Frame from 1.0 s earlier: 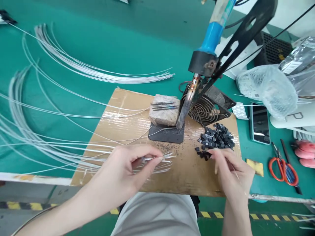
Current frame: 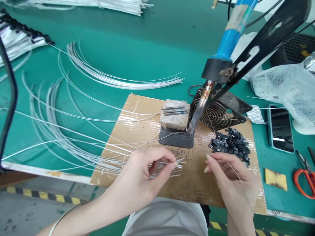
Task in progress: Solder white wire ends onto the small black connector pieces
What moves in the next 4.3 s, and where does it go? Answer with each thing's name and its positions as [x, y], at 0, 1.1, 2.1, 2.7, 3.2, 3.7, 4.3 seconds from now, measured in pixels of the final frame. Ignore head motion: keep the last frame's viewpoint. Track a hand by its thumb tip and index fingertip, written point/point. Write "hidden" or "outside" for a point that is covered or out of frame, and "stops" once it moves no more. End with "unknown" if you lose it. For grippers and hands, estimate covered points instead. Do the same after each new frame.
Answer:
thin solder wire: [238, 177] [221, 182] [218, 180] [216, 174] [217, 178] [217, 172] [218, 167]
pair of white wires: [96, 144] [103, 149] [110, 145] [109, 145] [111, 139] [113, 133] [115, 128]
small black connector: [207, 160] [191, 162] [186, 158] [188, 156] [188, 147] [188, 142] [190, 138]
left hand: [173, 162]/[176, 169] [173, 158]/[172, 167] [180, 158]/[182, 165] [180, 154]/[183, 162] [179, 147]/[181, 154] [180, 140]/[182, 146] [181, 135]/[184, 141]
right hand: [209, 157]/[211, 156] [193, 161]/[189, 161] [188, 158]/[185, 155] [208, 157]/[195, 147] [201, 155]/[201, 167] [198, 150]/[201, 161] [198, 146]/[202, 156]

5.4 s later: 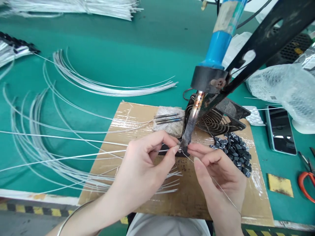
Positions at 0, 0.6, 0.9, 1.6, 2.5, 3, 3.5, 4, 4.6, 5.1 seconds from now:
thin solder wire: [218, 184] [217, 185] [217, 185] [217, 185] [211, 184] [209, 184] [207, 186] [207, 186] [207, 187] [207, 189]
pair of white wires: [94, 147] [89, 147] [88, 148] [85, 148] [78, 148] [80, 147] [75, 149] [72, 149] [70, 150] [68, 150]
right hand: [195, 158]/[198, 169] [194, 157]/[198, 170] [195, 157]/[199, 169] [194, 157]/[198, 170] [194, 159]/[195, 171] [193, 161]/[194, 170] [191, 162]/[192, 170] [190, 162]/[191, 169] [190, 162]/[191, 168] [190, 161]/[190, 167]

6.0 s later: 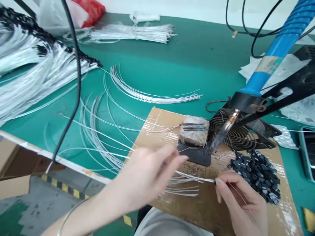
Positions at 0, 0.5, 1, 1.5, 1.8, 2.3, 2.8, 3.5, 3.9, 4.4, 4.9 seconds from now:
thin solder wire: [243, 201] [248, 213] [220, 228] [248, 214] [253, 230] [252, 229] [249, 226] [220, 232] [235, 209] [246, 212] [249, 214]
pair of white wires: [130, 153] [133, 137] [129, 143] [117, 123] [123, 125] stops
small black connector: [216, 182] [221, 188] [190, 177] [176, 117] [176, 128] stops
left hand: [179, 156]/[173, 166] [129, 93]/[85, 117] [144, 151]/[143, 150] [151, 124]/[151, 125] [156, 151]/[159, 153] [159, 189]/[163, 189] [161, 184]/[168, 188] [176, 187]/[182, 192] [180, 187]/[187, 190] [187, 178]/[190, 177] [136, 158]/[139, 158]
right hand: [217, 178]/[218, 189] [219, 189]/[222, 197] [195, 180]/[191, 181] [224, 182]/[222, 176] [228, 183]/[222, 177] [227, 183]/[221, 178] [225, 185]/[219, 181] [203, 199]/[198, 184] [218, 196]/[216, 182] [225, 189]/[221, 183] unknown

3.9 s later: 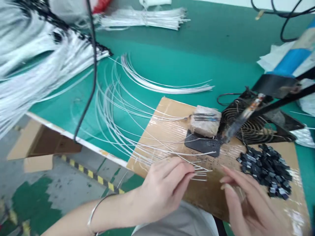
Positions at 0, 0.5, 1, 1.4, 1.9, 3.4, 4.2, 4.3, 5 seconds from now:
thin solder wire: [242, 195] [253, 199] [256, 202] [259, 204] [261, 202] [240, 210] [284, 204] [285, 204] [274, 195]
pair of white wires: hidden hidden hidden [136, 143] [145, 157] [145, 140] [144, 137] stops
small black connector: hidden hidden hidden hidden hidden hidden [244, 154] [244, 154] [238, 157]
left hand: [188, 172]/[195, 175] [194, 165]/[198, 164] [146, 144]/[148, 144] [144, 140]/[144, 145] [145, 150]/[145, 158] [197, 170]/[199, 180] [202, 169]/[202, 178] [203, 169]/[201, 179] [202, 166]/[205, 174]
right hand: [225, 183]/[225, 170] [232, 178]/[229, 172] unknown

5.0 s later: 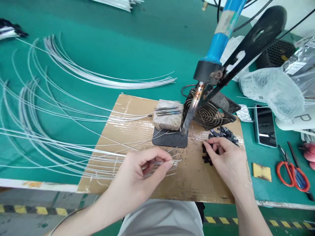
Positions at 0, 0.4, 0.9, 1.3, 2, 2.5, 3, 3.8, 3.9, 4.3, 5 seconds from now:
thin solder wire: [230, 167] [231, 174] [219, 179] [213, 185] [211, 179] [208, 173] [205, 173] [207, 169] [206, 169] [207, 170] [205, 172]
pair of white wires: [90, 149] [91, 148] [92, 147] [93, 147] [94, 144] [96, 139] [98, 132] [100, 128] [100, 128] [99, 129] [97, 128]
small black connector: [204, 143] [203, 152] [191, 159] [181, 161] [183, 159] [182, 150] [183, 141] [184, 138] stops
left hand: [169, 163]/[173, 169] [171, 161]/[172, 170] [172, 158]/[174, 165] [174, 160]/[176, 169] [176, 156]/[176, 166] [174, 147]/[175, 155] [176, 139]/[177, 146] [176, 135]/[179, 141] stops
right hand: [206, 141]/[208, 145] [203, 151]/[203, 151] [192, 157]/[191, 156] [185, 160]/[180, 155] [195, 158]/[182, 149] [201, 160]/[199, 171] [189, 152]/[193, 158] [191, 146]/[195, 155] [191, 146]/[195, 155] [191, 147]/[195, 154] [189, 148]/[193, 155]

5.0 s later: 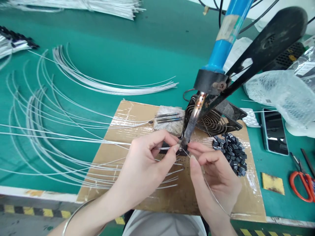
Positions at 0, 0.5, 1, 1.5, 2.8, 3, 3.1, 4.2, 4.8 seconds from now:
thin solder wire: [208, 187] [207, 187] [207, 188] [206, 187] [203, 188] stops
right hand: [191, 159]/[195, 167] [191, 160]/[194, 167] [190, 159]/[194, 166] [190, 159]/[193, 167] [189, 159]/[190, 165] [188, 160]/[189, 165] [188, 160]/[189, 165] [188, 159]/[188, 164] [187, 159]/[187, 163]

